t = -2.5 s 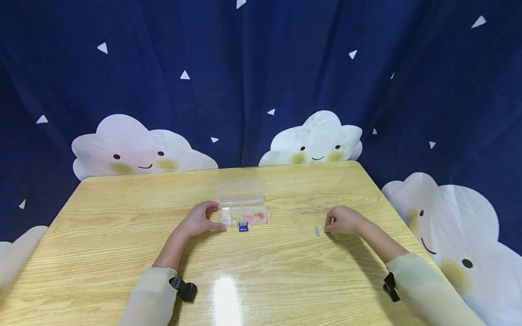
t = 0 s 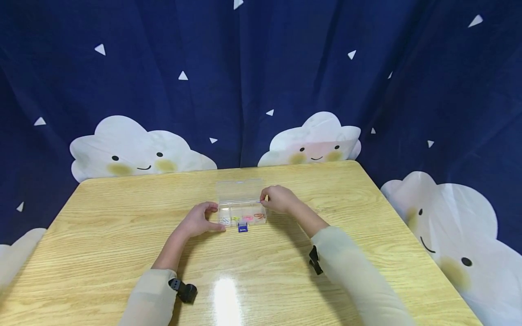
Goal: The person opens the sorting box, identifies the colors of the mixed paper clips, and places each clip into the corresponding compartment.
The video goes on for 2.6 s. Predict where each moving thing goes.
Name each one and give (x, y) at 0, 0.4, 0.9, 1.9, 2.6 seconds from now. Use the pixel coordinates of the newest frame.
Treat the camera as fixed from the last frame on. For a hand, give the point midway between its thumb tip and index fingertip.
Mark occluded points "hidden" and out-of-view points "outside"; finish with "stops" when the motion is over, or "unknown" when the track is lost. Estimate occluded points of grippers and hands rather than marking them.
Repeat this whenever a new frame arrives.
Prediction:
blue paper clip: (316, 231) (316, 231) (316, 231) (315, 230) (286, 214)
right hand: (264, 203) (269, 203) (294, 211) (318, 231) (290, 214)

